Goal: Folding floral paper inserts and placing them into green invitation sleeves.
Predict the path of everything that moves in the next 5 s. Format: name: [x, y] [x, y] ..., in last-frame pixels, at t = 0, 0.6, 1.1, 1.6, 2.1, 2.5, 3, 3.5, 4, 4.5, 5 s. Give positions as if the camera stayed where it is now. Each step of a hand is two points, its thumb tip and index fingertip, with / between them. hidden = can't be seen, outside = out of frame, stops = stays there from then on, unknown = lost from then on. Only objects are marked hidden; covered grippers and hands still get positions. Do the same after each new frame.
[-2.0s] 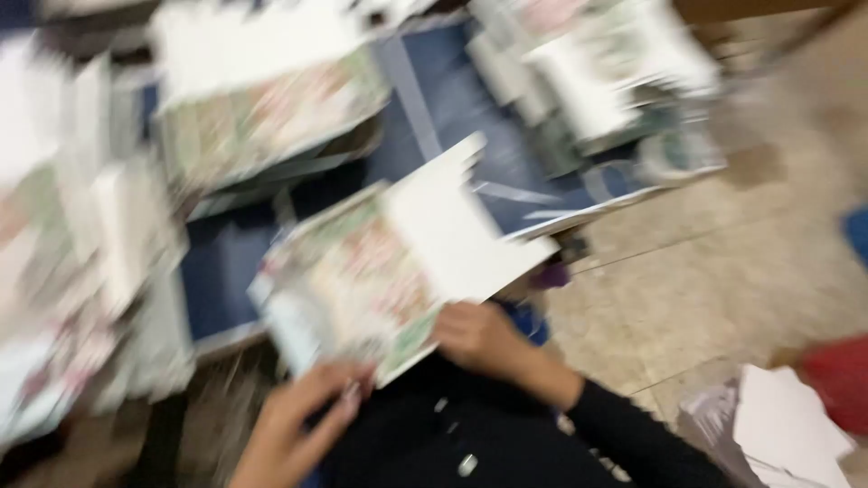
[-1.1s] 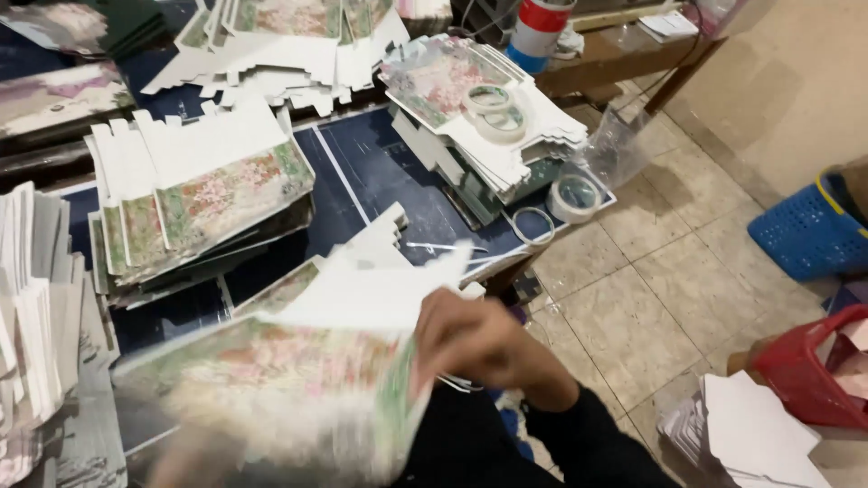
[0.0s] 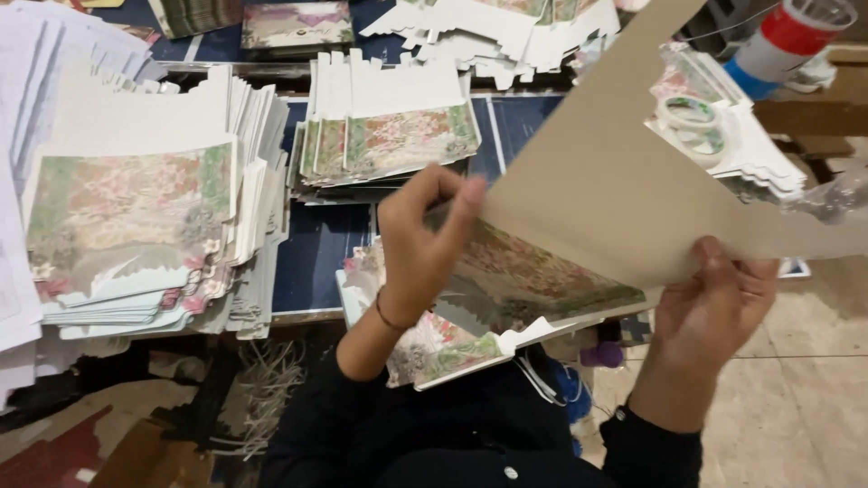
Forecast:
green floral invitation sleeve: [570, 244] [550, 252] [557, 285] [532, 321] [551, 326] [558, 293] [563, 298] [559, 257] [524, 260] [480, 264] [421, 277]
left hand: [477, 189]/[465, 217] [446, 233]/[482, 215] [518, 247]/[523, 227] [536, 273]/[542, 256] [538, 302]/[544, 256] [482, 313]/[500, 283] [497, 334]/[511, 300] [479, 315]/[496, 276] [463, 312]/[471, 255] [390, 256]/[360, 203] [527, 298]/[505, 241]
right hand: [707, 244]/[743, 221] [704, 263]/[737, 243] [593, 281]/[558, 231] [567, 270]/[567, 254] [600, 251]/[600, 247] [631, 227]/[633, 220] [616, 242]/[635, 221] [504, 328]/[512, 286] [512, 289]/[506, 269] [600, 224]/[595, 195] [546, 221]/[540, 218]

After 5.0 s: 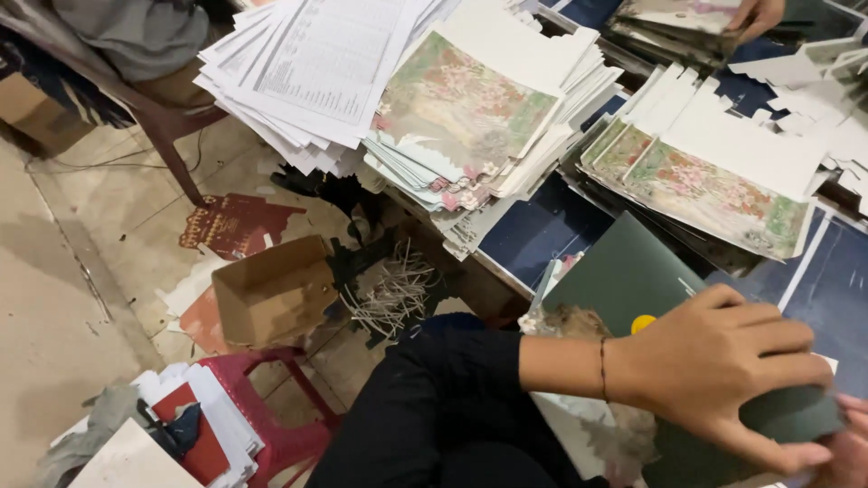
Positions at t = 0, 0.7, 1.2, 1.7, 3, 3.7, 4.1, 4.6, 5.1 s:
green floral invitation sleeve: [644, 325] [746, 393] [735, 379] [714, 382] [705, 389] [696, 405] [697, 403] [765, 366] [746, 366]
left hand: [819, 459]/[819, 381] outside [862, 413]/[857, 363] [848, 386]/[862, 371] [852, 394]/[854, 373] [822, 377]/[853, 373] [832, 377]/[855, 372] [821, 436]/outside [820, 441]/outside
right hand: [830, 386]/[824, 377] [867, 463]/[863, 423] [755, 445]/[832, 412] [749, 457]/[807, 434] [714, 468]/[785, 445] outside/[779, 455] outside/[773, 451] [802, 485]/outside [784, 475]/outside

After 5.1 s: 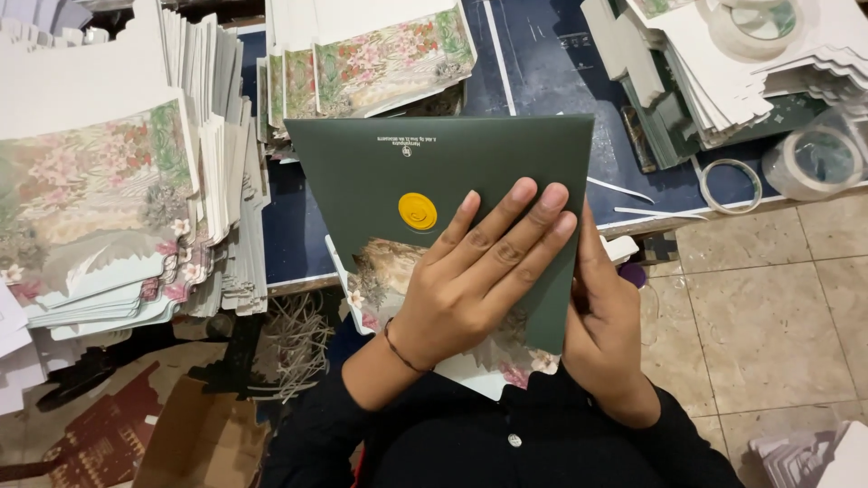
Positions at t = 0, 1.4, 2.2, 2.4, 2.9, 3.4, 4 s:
green floral invitation sleeve: [454, 237] [102, 227] stops
green floral invitation sleeve: [391, 47] [338, 71] [458, 244] [473, 257] [495, 274] [482, 284] [504, 337]
left hand: [534, 249]/[568, 219] [158, 210]/[144, 181] [345, 150]/[365, 186] [363, 171]/[386, 200] [393, 206]/[444, 163] [475, 191]/[473, 161] [512, 237]/[512, 215]
right hand: [553, 277]/[586, 201] [454, 105]/[430, 100] [701, 163]/[734, 129] [719, 166]/[757, 134] [767, 186]/[781, 136] [606, 261]/[557, 187] [556, 217]/[546, 204]

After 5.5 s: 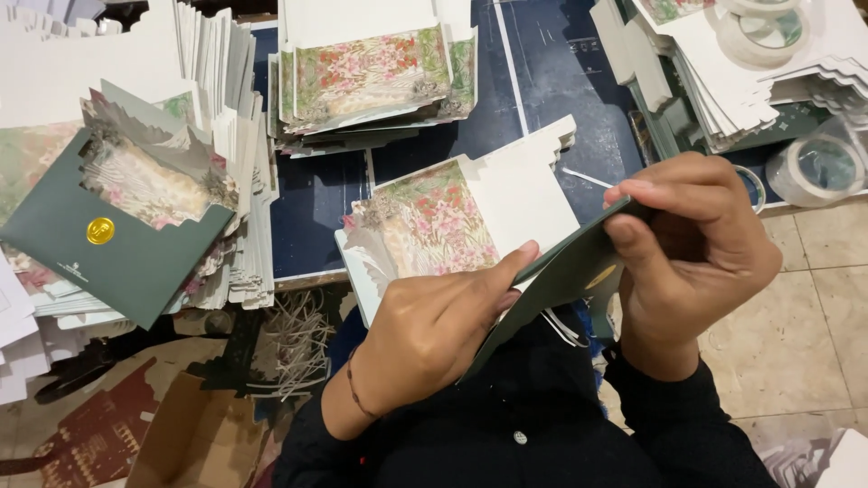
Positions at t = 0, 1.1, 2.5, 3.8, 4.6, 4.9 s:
green floral invitation sleeve: [563, 278] [589, 219] [448, 268] [490, 289] [472, 286] [479, 291]
left hand: [513, 290]/[526, 251] [490, 263]/[500, 230] [500, 213]/[493, 156] [566, 255]/[545, 218] [512, 223]/[519, 205] [506, 220]/[539, 194]
right hand: [614, 207]/[634, 187] [511, 285]/[533, 234] [577, 183]/[574, 166] [555, 252]/[576, 207] [557, 298]/[563, 259] [556, 299]/[570, 261]

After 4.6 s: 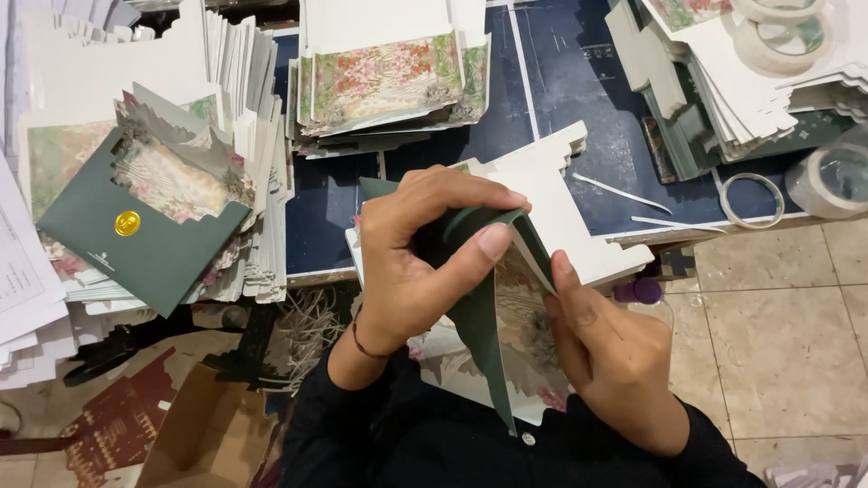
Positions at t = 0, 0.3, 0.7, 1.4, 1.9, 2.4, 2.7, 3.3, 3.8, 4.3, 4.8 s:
green floral invitation sleeve: [468, 285] [475, 291] [480, 294] [478, 232] [470, 231] [444, 261] [250, 171] [126, 193] stops
green floral invitation sleeve: [380, 65] [380, 65] [380, 65] [380, 65] [380, 65] [380, 65] [380, 65] [358, 130] [536, 156] [552, 189] [527, 239]
left hand: [507, 225]/[515, 208] [501, 222]/[535, 198] [514, 216]/[526, 193] [565, 226]/[589, 196] [555, 219]/[589, 190] [435, 223]/[453, 148] [164, 187]/[135, 163] [211, 136]/[297, 130] [404, 121]/[421, 97] [431, 170]/[436, 170] [442, 191]/[452, 154]
right hand: [558, 302]/[563, 263] [558, 303]/[571, 265] [569, 303]/[563, 268] [581, 272]/[621, 186] [567, 271]/[602, 192] [521, 249]/[495, 169] [463, 115]/[452, 82] [464, 159]/[447, 161] [692, 118]/[773, 8] [703, 167]/[736, 114] [699, 200]/[678, 197]

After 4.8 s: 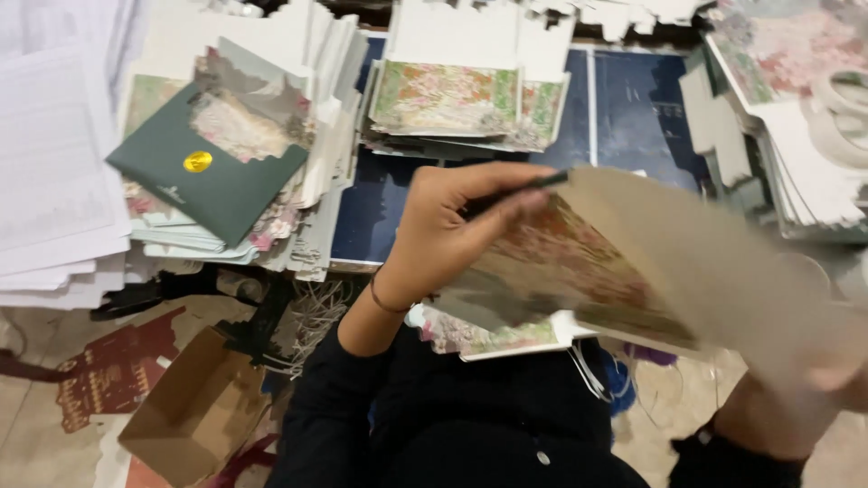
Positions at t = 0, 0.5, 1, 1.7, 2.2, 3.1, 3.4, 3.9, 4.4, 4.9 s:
green floral invitation sleeve: [610, 264] [665, 307] [668, 324] [632, 327] [713, 283] [723, 244] [662, 227] [578, 256] [546, 275] [578, 293]
left hand: [540, 203]/[558, 171] [643, 241]/[656, 224] [624, 258]/[645, 245] [616, 282]/[654, 258] [567, 300]/[597, 272] [554, 299]/[601, 260] [534, 266]/[545, 222] [499, 195]/[503, 138] [673, 285]/[647, 229] [658, 286]/[647, 254]
right hand: [776, 263]/[751, 256] [708, 234]/[685, 216] [685, 261]/[661, 246] [667, 276]/[675, 260] [845, 232]/[827, 212] [625, 298]/[612, 283] [712, 250]/[674, 230] [732, 221]/[733, 199] [682, 248]/[680, 239] [654, 289]/[664, 245]

